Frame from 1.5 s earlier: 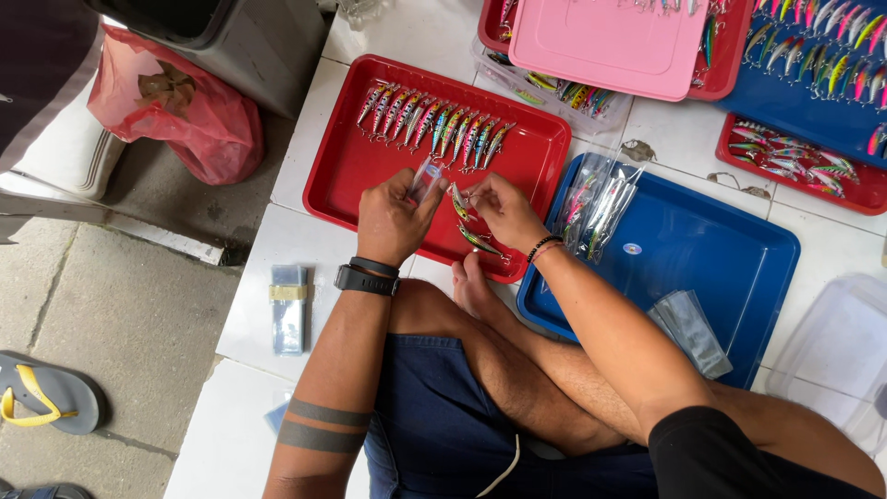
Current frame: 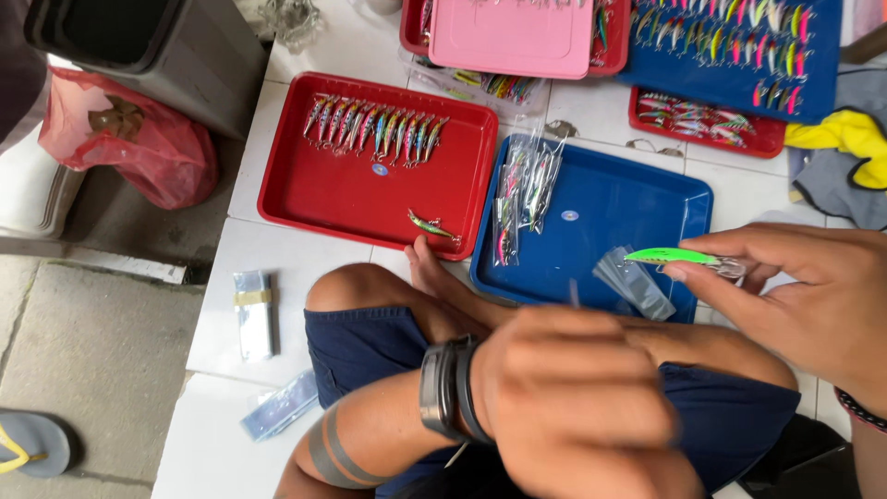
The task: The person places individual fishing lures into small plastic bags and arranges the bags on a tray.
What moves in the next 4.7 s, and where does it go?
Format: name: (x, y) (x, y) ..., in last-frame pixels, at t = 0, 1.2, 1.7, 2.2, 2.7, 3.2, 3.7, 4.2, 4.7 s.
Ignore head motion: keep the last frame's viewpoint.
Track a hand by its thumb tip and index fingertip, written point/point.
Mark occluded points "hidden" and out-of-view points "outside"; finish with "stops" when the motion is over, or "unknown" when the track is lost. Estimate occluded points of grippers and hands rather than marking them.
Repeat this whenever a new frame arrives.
bright green fishing lure: (675, 258) (671, 213) (646, 201) (594, 192) (575, 184) (584, 200) (620, 218) (588, 225) (571, 242)
small clear plastic bag: (574, 295) (563, 221) (557, 216) (569, 218) (569, 207) (560, 229) (560, 254) (550, 258) (556, 261)
left hand: (640, 483)/(642, 467) (585, 217)/(549, 217) (578, 211)/(543, 215) (586, 217)/(557, 212) (584, 207)/(554, 205) (559, 243)/(578, 185) (566, 272)/(589, 233) (560, 277)/(584, 239) (565, 289)/(583, 253)
right hand: (671, 263)/(690, 251) (702, 211)/(733, 215) (665, 197)/(704, 197) (609, 180)/(639, 185) (588, 165)/(619, 182) (632, 183)/(628, 174) (670, 214)/(687, 207) (636, 217)/(638, 201) (637, 234)/(610, 215)

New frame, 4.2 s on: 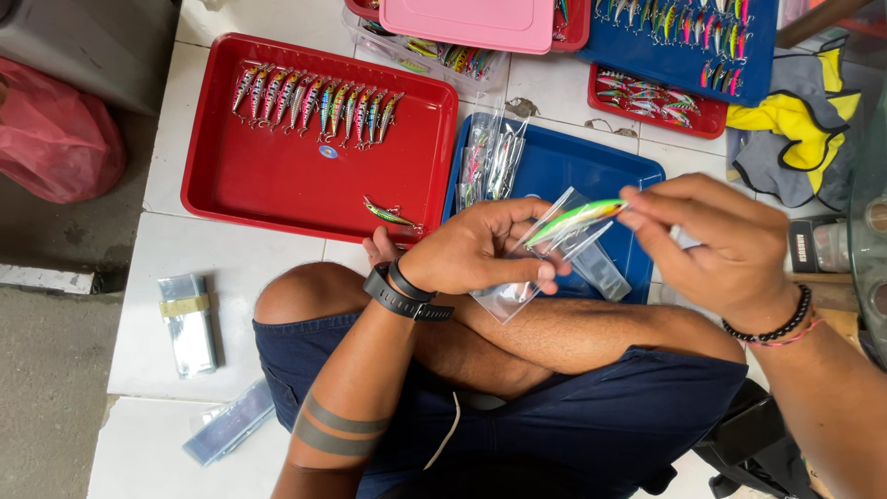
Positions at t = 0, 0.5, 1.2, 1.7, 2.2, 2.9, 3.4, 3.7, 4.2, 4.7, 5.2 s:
bright green fishing lure: (577, 220) (560, 240) (540, 246) (530, 226) (524, 203) (486, 189) (484, 195) hidden hidden hidden hidden
small clear plastic bag: (538, 258) (544, 260) (549, 241) (538, 220) (529, 197) (493, 176) (489, 182) hidden hidden hidden hidden
small clear plastic bag: hidden hidden hidden hidden hidden hidden (581, 260) (575, 246) (508, 162) (463, 146) (471, 143)
left hand: (549, 278)/(571, 236) (553, 290)/(570, 250) (566, 272)/(587, 223) (554, 231)/(571, 216) (546, 174)/(555, 165) (478, 240)/(475, 238) (500, 260)/(496, 244) (533, 226)/(532, 213) (505, 172)/(500, 162) (489, 190)/(488, 173) (485, 190)/(486, 178)
right hand: (624, 212)/(629, 196) (627, 230)/(602, 212) (575, 241)/(557, 245) (573, 218)/(566, 207) (552, 164)/(551, 161) (503, 168)/(516, 155) (573, 257)/(586, 245) (580, 234)/(578, 229) (508, 179)/(520, 163) (495, 193)/(499, 182) (495, 194)/(498, 179)

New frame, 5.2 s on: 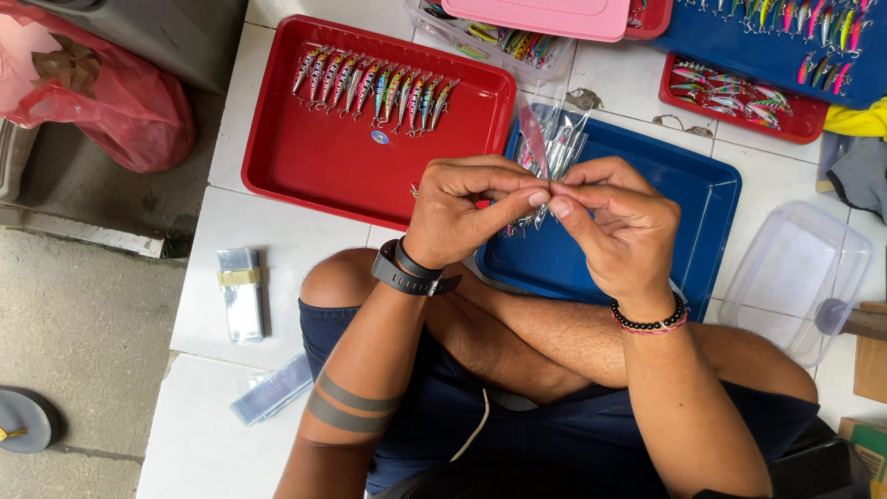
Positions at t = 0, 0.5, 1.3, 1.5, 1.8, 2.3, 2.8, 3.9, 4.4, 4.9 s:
small clear plastic bag: (534, 143) (531, 156) (541, 199) (476, 171) (531, 206) (542, 219) (546, 221) (533, 215) (531, 229) (561, 359)
left hand: (544, 195)/(546, 182) (537, 192)/(534, 187) (558, 195)/(555, 183) (568, 197)/(556, 194) (577, 203)/(538, 190) (580, 211)/(551, 202) (557, 198)/(549, 205) (534, 201)/(526, 204) (532, 202)/(520, 212) (575, 435)/(612, 430)
right hand: (553, 199)/(558, 182) (539, 197)/(541, 192) (577, 192)/(570, 198) (543, 225)/(544, 211) (549, 231)/(551, 203) (566, 226)/(557, 221) (566, 223)/(564, 208) (546, 216)/(565, 220) (535, 226)/(557, 222) (426, 199)/(422, 189)

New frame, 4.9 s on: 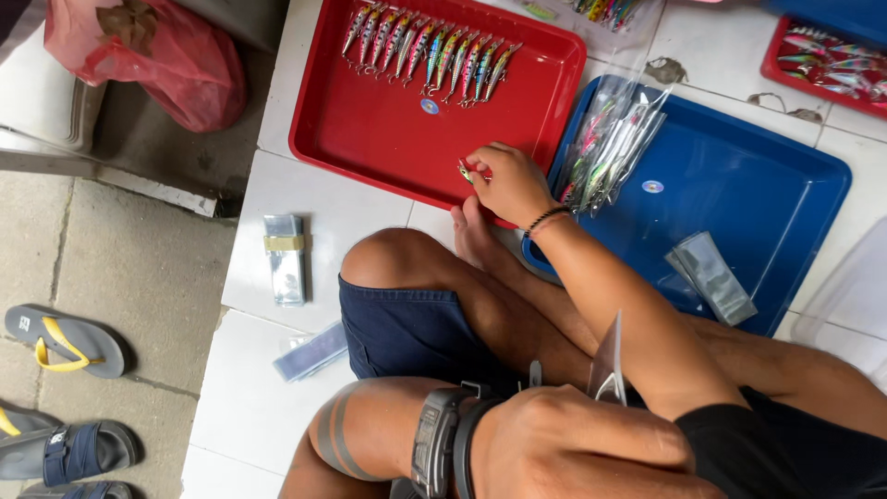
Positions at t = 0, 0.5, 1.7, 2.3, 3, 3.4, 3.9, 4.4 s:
green-gold striped fishing lure: (474, 176) (473, 157) (665, 174) (698, 190) (669, 167) (707, 166) (735, 228) (723, 295)
small clear plastic bag: (607, 366) hidden (571, 193) (584, 192) (632, 179) (658, 206) (701, 254) (701, 289)
right hand: (474, 173)/(470, 162) (469, 163)/(466, 145) (708, 123)/(769, 123) (746, 125)/(847, 135) (694, 93)/(774, 122) (725, 109)/(807, 114) (800, 197)/(872, 201) outside/(823, 218)

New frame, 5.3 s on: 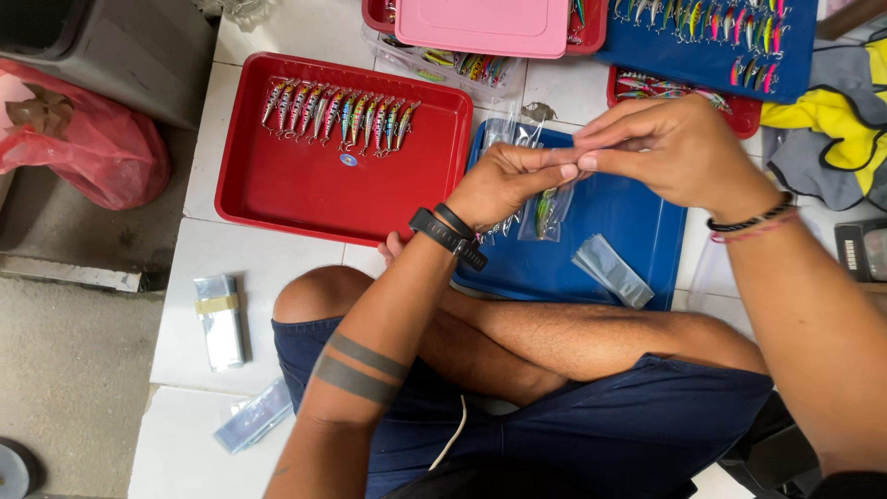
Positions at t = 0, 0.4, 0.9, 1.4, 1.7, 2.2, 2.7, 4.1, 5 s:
bright green fishing lure: hidden hidden hidden hidden hidden hidden hidden (582, 205) (622, 221)
green-gold striped fishing lure: (545, 209) (535, 219) (538, 203) (540, 200) (532, 194) (530, 199) hidden (581, 170) (620, 187)
small clear plastic bag: hidden hidden hidden hidden hidden hidden hidden (572, 205) (610, 219)
small clear plastic bag: (550, 202) (538, 213) (540, 194) (540, 192) (537, 185) (534, 185) (541, 170) (576, 166) (611, 184)
bagged yellow-green lure: hidden hidden hidden hidden hidden (514, 160) (526, 164) (551, 162) (572, 164)
bagged silver-pink lure: hidden hidden hidden hidden hidden (506, 167) (511, 162) (553, 184) (559, 188)
left hand: (572, 176)/(587, 157) (495, 204)/(493, 183) (512, 221)/(514, 199) (508, 234)/(521, 208) (510, 242)/(527, 204) (512, 239)/(521, 204) (501, 228)/(519, 198) (530, 183)/(558, 153) (560, 218)/(568, 170)
right hand: (582, 166)/(580, 147) (549, 187)/(548, 182) (557, 171)/(558, 164) (562, 174)/(575, 165) (540, 188)/(568, 159) (536, 195)/(548, 182) (544, 168)/(552, 156) (585, 219)/(596, 178) (626, 195)/(622, 186)

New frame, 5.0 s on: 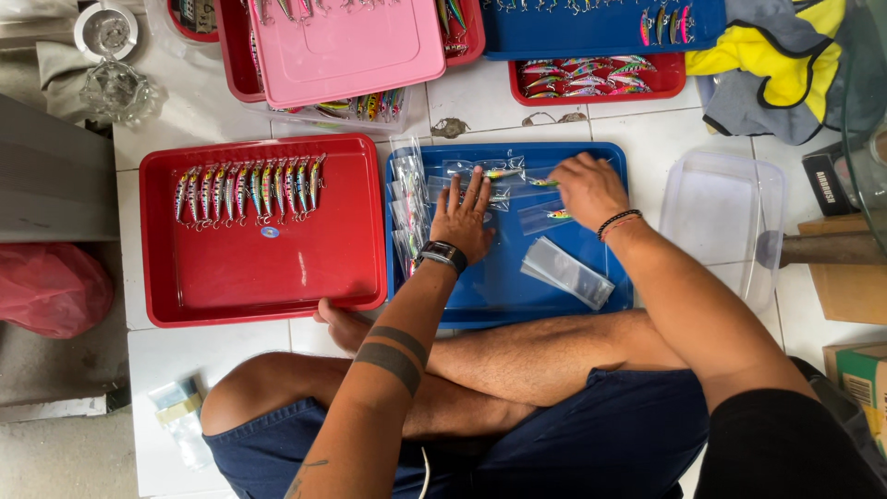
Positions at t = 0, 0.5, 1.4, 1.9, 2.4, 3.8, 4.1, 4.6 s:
bright green fishing lure: (561, 215) (569, 213) (568, 197) stops
green-gold striped fishing lure: (547, 182) (570, 176) stops
small clear plastic bag: (549, 216) (557, 214) (558, 198) stops
small clear plastic bag: (538, 182) (563, 176) stops
small clear plastic bag: hidden hidden (565, 267) (524, 248) (407, 260) (307, 253) (318, 253) (299, 297)
left hand: (493, 232)/(487, 181) (485, 210)/(499, 177) (405, 244)/(422, 231) (466, 262)/(467, 236) (422, 267)/(411, 263) (358, 282)/(357, 260) (371, 280)/(368, 278) (392, 294)/(378, 264)
right hand: (558, 188)/(551, 180) (566, 211)/(563, 201) (552, 271)/(562, 257) (518, 253)/(517, 245) (395, 270)/(411, 246) (360, 292)/(357, 267) (371, 284)/(359, 281) (384, 287)/(379, 284)

